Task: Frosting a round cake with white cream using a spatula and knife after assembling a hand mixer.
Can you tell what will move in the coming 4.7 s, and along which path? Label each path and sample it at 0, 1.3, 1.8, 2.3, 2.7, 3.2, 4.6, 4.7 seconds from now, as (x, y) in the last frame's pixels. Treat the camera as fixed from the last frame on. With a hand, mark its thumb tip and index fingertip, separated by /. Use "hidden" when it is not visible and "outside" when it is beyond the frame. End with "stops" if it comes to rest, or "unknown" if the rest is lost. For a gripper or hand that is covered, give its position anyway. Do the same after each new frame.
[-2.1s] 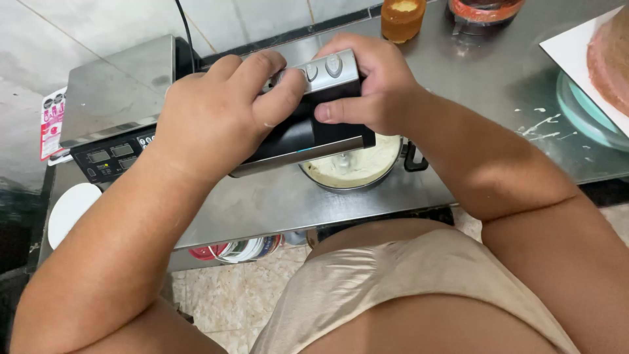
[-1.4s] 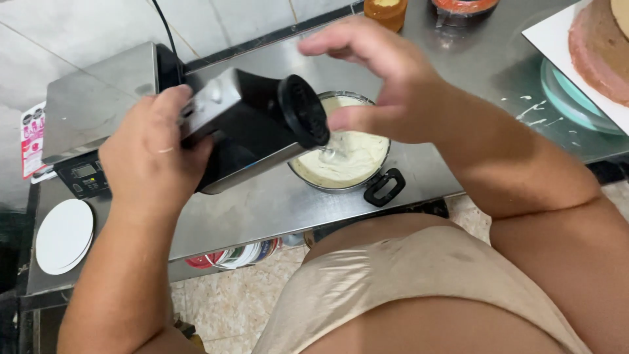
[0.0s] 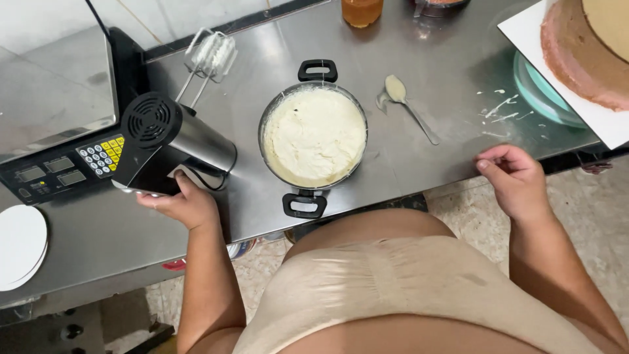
right hand: (478, 164)/(483, 158) outside outside outside outside outside outside outside

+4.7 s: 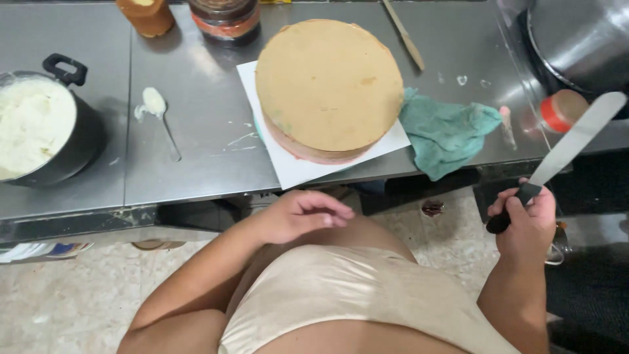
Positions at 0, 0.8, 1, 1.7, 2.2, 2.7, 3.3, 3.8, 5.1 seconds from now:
round cake on white board and teal turntable: (329, 93) (333, 96) (322, 101) (252, 101) (244, 93) stops
icing spatula with black handle: (555, 159) (444, 113) (441, 112) (369, 117) (436, 135) (445, 136) (413, 86) (83, 111) (80, 130)
left hand: (332, 219)/(347, 211) (245, 98)/(289, 105) (222, 98)/(274, 109) (131, 88)/(200, 112) (139, 133)/(203, 134) (105, 123)/(166, 105) outside outside outside
right hand: (508, 198)/(523, 183) (418, 119)/(402, 114) (414, 131)/(406, 126) (337, 138)/(330, 120) (397, 150)/(392, 132) (404, 150)/(397, 147) (403, 129)/(413, 110) (133, 129)/(99, 103) (116, 144)/(77, 134)

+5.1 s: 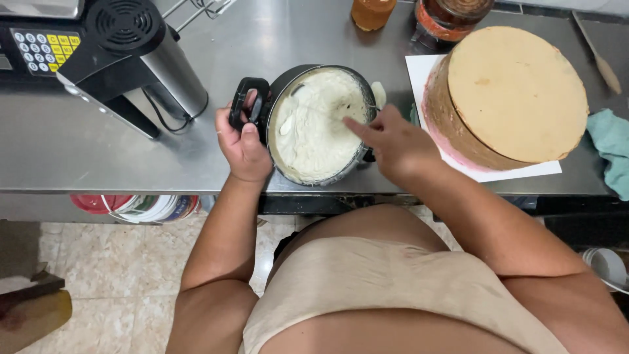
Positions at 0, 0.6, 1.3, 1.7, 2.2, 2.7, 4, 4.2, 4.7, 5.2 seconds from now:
black pot of white cream: (316, 125) (311, 119) (296, 111) (272, 100) (280, 121) stops
round cake on white board and teal turntable: (504, 100) (504, 100) (504, 100) (504, 100) (504, 100) (497, 100) (498, 107) (500, 108) (506, 115) (497, 101)
icing spatula with black handle: (349, 122) (330, 169) (332, 166) (355, 149) (551, 111) (504, 73) (438, 74) (444, 91) (458, 114) (455, 49)
left hand: (249, 122)/(247, 125) (259, 147)/(254, 139) (243, 144)/(234, 137) (217, 135)/(196, 132) (331, 199)/(312, 187) (441, 180)/(436, 196) (425, 168)/(423, 176) (423, 165)/(421, 173) (420, 160)/(418, 166) (422, 158)/(422, 170)
right hand: (380, 139)/(347, 125) (358, 187)/(340, 165) (372, 190)/(352, 168) (389, 172)/(374, 146) (586, 148)/(579, 113) (564, 40)/(529, 45) (454, 45)/(471, 41) (460, 57)/(477, 42) (464, 90)/(474, 70) outside/(504, 5)

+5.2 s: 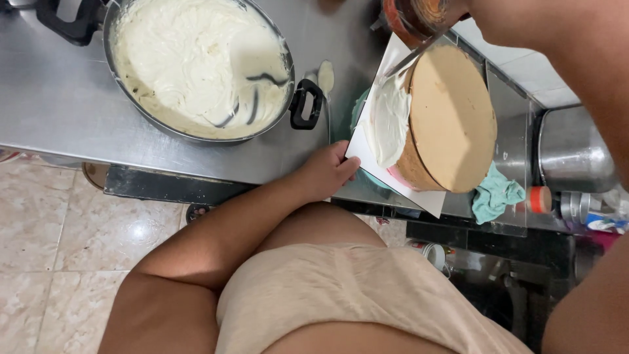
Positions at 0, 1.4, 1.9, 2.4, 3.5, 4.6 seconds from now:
round cake on white board and teal turntable: (434, 120) (435, 125) (431, 125) (424, 139) (418, 125) (446, 115)
icing spatula with black handle: (418, 52) (410, 81) (410, 91) (407, 133) (421, 145) (405, 56)
left hand: (357, 160)/(353, 172) (342, 117)/(337, 130) (337, 101)/(339, 111) (338, 85)/(337, 96) (344, 89)/(341, 92) (346, 180)/(346, 150)
right hand: (500, 24)/(475, 25) (427, 58)/(448, 55) (429, 69)/(455, 69) (460, 108)/(459, 118) (454, 104)/(473, 136) (466, 71)/(442, 42)

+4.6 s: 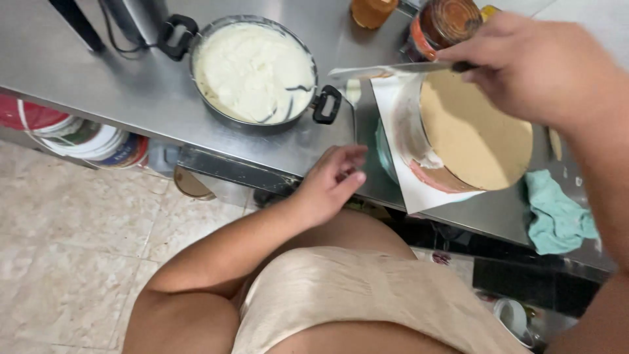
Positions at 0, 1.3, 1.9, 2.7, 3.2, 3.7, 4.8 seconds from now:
black pot of white cream: (254, 72) (250, 82) (257, 81) (236, 93) stops
round cake on white board and teal turntable: (460, 128) (460, 128) (460, 128) (460, 128) (465, 124) (449, 131) (443, 124)
icing spatula with black handle: (413, 68) (303, 143) (290, 135) (538, 152) (501, 124) (446, 107) (428, 71)
left hand: (362, 175)/(365, 150) (252, 143)/(196, 113) (247, 142)/(194, 126) (395, 205)/(384, 198) (386, 171)/(389, 173) (380, 165)/(380, 171) (380, 165)/(382, 172)
right hand: (472, 77)/(443, 54) (333, 147)/(308, 133) (311, 155)/(299, 126) (566, 183)/(564, 151) (577, 95)/(541, 109) (452, 102)/(481, 86) (486, 28)/(440, 43)

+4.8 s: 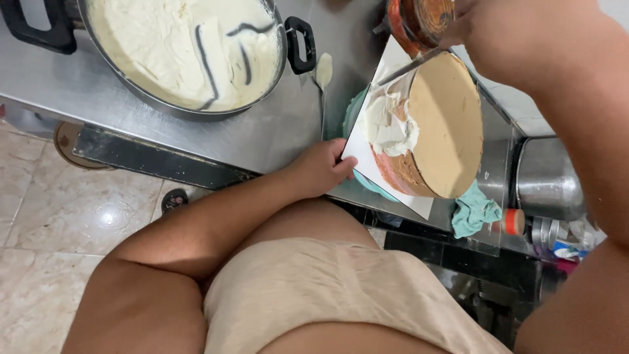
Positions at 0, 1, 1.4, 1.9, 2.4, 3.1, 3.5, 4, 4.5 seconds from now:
round cake on white board and teal turntable: (428, 126) (415, 127) (425, 135) (419, 127) (426, 137) (417, 128) (425, 137) (433, 129) (444, 128)
icing spatula with black handle: (418, 62) (410, 144) (414, 88) (418, 159) (417, 160) (417, 163) (412, 115) (461, 176) (512, 140)
left hand: (353, 160)/(353, 167) (351, 152)/(350, 159) (349, 149)/(346, 158) (344, 132)/(347, 143) (343, 132)/(347, 141) (342, 106)/(339, 122) (341, 106)/(339, 122) (342, 106)/(342, 122) (340, 113)/(350, 105)
right hand: (489, 29)/(437, 33) (420, 118)/(454, 127) (448, 70)/(466, 56) (434, 134)/(463, 143) unknown

